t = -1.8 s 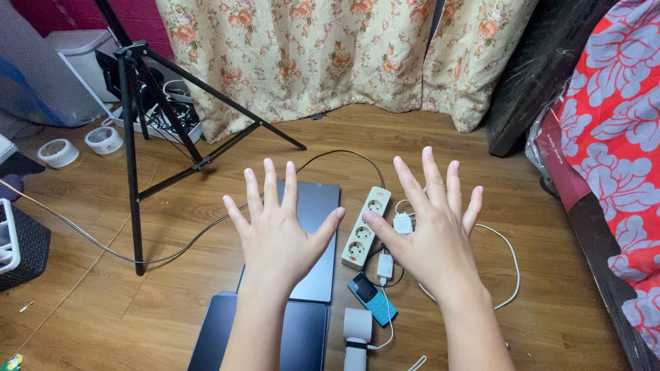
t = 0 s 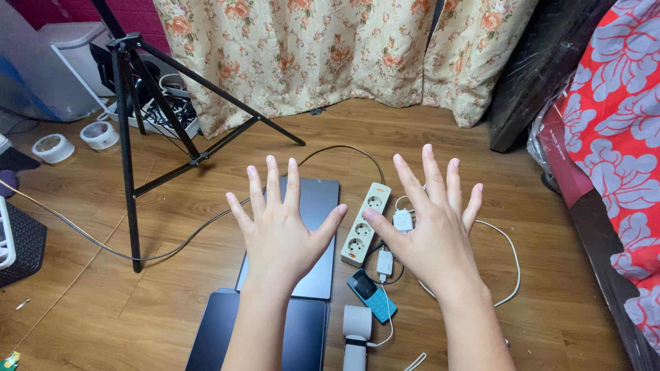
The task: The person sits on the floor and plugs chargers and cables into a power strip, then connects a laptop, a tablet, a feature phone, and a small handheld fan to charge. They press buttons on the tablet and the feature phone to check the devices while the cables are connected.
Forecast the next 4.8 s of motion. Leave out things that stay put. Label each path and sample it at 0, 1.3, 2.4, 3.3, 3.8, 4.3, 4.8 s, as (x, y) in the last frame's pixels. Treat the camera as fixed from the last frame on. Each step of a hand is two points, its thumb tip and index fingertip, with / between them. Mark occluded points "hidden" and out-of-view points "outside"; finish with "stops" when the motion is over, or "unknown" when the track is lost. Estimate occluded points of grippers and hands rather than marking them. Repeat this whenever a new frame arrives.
black laptop charger with cable: hidden hidden (424, 236) (420, 140) (424, 195) (430, 193) (450, 138)
left hand: (343, 210)/(288, 160) (350, 224)/(309, 165) (420, 228)/(417, 240) (392, 195)/(419, 213) (399, 197)/(391, 194) (388, 138)/(384, 134) (434, 239)/(408, 202)

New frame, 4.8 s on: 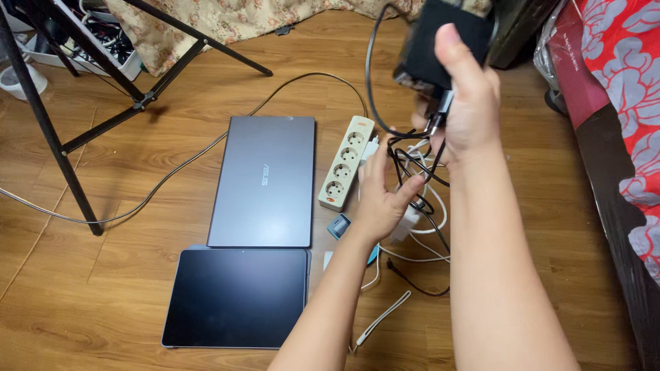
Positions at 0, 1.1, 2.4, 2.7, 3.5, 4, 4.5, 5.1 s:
black laptop charger with cable: (443, 46) (281, 150) (343, 150) (318, 138) (356, 140) (370, 152) (354, 158) (309, 143)
large white charger with cable: hidden (377, 148) (376, 153) (367, 159) (378, 183) (390, 176) (378, 173) (443, 173)
left hand: (422, 176)/(393, 135) (289, 160)/(269, 141) (347, 153)/(353, 155) (331, 141)/(336, 152) (369, 162)/(349, 155) (370, 177)/(349, 151) (355, 172)/(358, 179) (313, 158)/(319, 165)
right hand: (447, 43)/(423, 65) (450, 122)/(446, 129) (432, 116)/(421, 127) (427, 128)/(420, 150) (460, 110)/(449, 144) (474, 110)/(465, 138) (482, 93)/(469, 124) (442, 133)/(443, 141)

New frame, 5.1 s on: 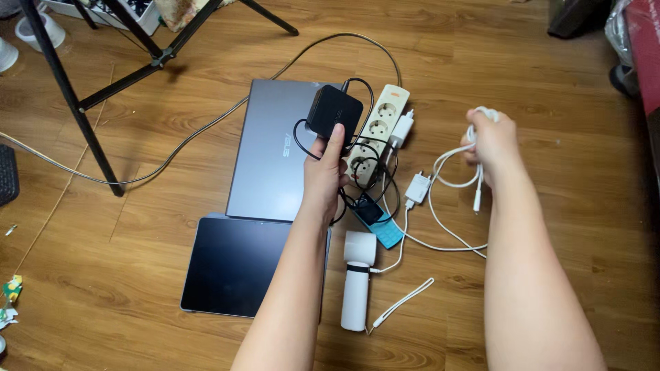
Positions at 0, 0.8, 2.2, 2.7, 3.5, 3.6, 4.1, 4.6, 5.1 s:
black laptop charger with cable: (335, 113) (364, 93) (399, 91) (393, 84) (390, 99) (395, 97) (397, 96) (394, 90) (404, 93)
grey ASUS laptop: (285, 149) (285, 149) (285, 149) (285, 149) (285, 149) (285, 149) (285, 149) (285, 149) (300, 145)
slim white charger with cable: (402, 129) (402, 129) (402, 129) (402, 129) (402, 129) (402, 129) (431, 122) (442, 113) (442, 113)
large white charger with cable: (476, 155) (464, 220) stops
left hand: (339, 130)/(344, 138) (357, 119)/(361, 120) (395, 149)/(397, 165) (331, 113)/(339, 133) (332, 101)/(342, 120) (334, 95)/(344, 114) (356, 85)/(363, 81) (320, 112)/(315, 88) (284, 187)/(243, 177)
right hand: (482, 110)/(482, 119) (371, 114)/(371, 53) (400, 99)/(422, 77) (388, 91)/(414, 67) (394, 92)/(407, 70) (416, 94)/(420, 87) (459, 124)/(453, 127) (365, 81)/(355, 97) (339, 181)/(344, 176)

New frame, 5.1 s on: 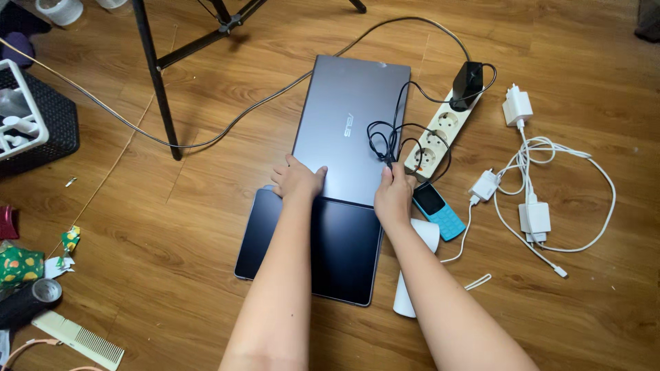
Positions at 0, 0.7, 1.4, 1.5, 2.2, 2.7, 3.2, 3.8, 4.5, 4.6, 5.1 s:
black laptop charger with cable: (467, 83) (477, 83) (474, 84) (474, 73) (475, 94) (492, 94) (484, 100) (487, 86) (490, 70) stops
grey ASUS laptop: (351, 128) (357, 96) (394, 77) (416, 61) (566, 1) (493, 29) (456, 38) (458, 39) (461, 83) (448, 97) (357, 53)
left hand: (326, 169)/(285, 156) (300, 111)/(297, 95) (378, 89)/(340, 63) (405, 67)/(349, 43) outside/(402, 17) (524, 22)/(420, 41) (440, 3)/(405, 21) (499, 29)/(411, 30) (516, 102)/(423, 67) (480, 105)/(409, 65) (234, 67)/(276, 86)
right hand: (384, 168)/(389, 165) (428, 100)/(421, 117) (483, 81)/(475, 97) (528, 51)/(514, 75) outside outside outside outside (568, 75)/(509, 90) (547, 90)/(500, 97) (412, 130)/(392, 111)

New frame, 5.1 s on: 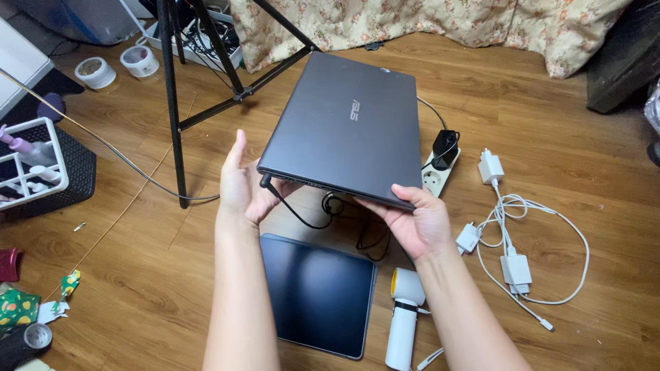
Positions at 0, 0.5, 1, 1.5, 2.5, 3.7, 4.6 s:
grey ASUS laptop: (349, 124) (344, 142) (355, 159) (356, 161) (352, 169) (366, 168) (366, 168)
slim white charger with cable: (491, 167) (491, 167) (491, 167) (491, 167) (491, 167) (491, 167) (464, 168)
left hand: (244, 130)/(279, 145) (381, 215)/(377, 202) (392, 254)/(402, 245) (385, 257)/(394, 236) (383, 226)/(383, 258) (362, 230)/(346, 208) (463, 181)/(451, 174)
right hand: (398, 187)/(380, 169) (375, 208)/(365, 187) (383, 222)/(383, 197) (383, 224)/(382, 198) (371, 232)/(384, 217) (471, 232)/(479, 213) (451, 182)/(463, 178)

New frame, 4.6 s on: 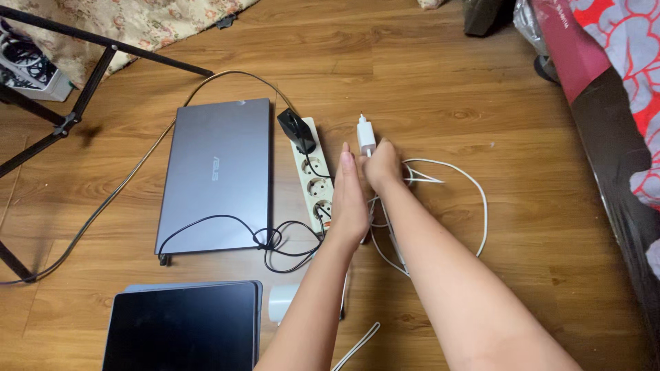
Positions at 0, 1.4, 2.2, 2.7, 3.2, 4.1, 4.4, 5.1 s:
slim white charger with cable: (365, 135) (256, 165) (254, 148) outside (326, 127) (310, 149) (315, 154) (310, 157)
left hand: (343, 157)/(344, 147) (164, 129)/(171, 132) (114, 133)/(136, 159) (224, 150)/(256, 188) (98, 123)/(137, 144) (283, 159)/(291, 149) (288, 161)/(292, 153) (294, 165)/(295, 157)
right hand: (364, 152)/(376, 143) (230, 177)/(240, 164) (262, 179)/(247, 150) (307, 43)/outside (344, 163)/(329, 119) (338, 141)/(334, 135) (344, 138)/(342, 132) (331, 146)/(329, 144)

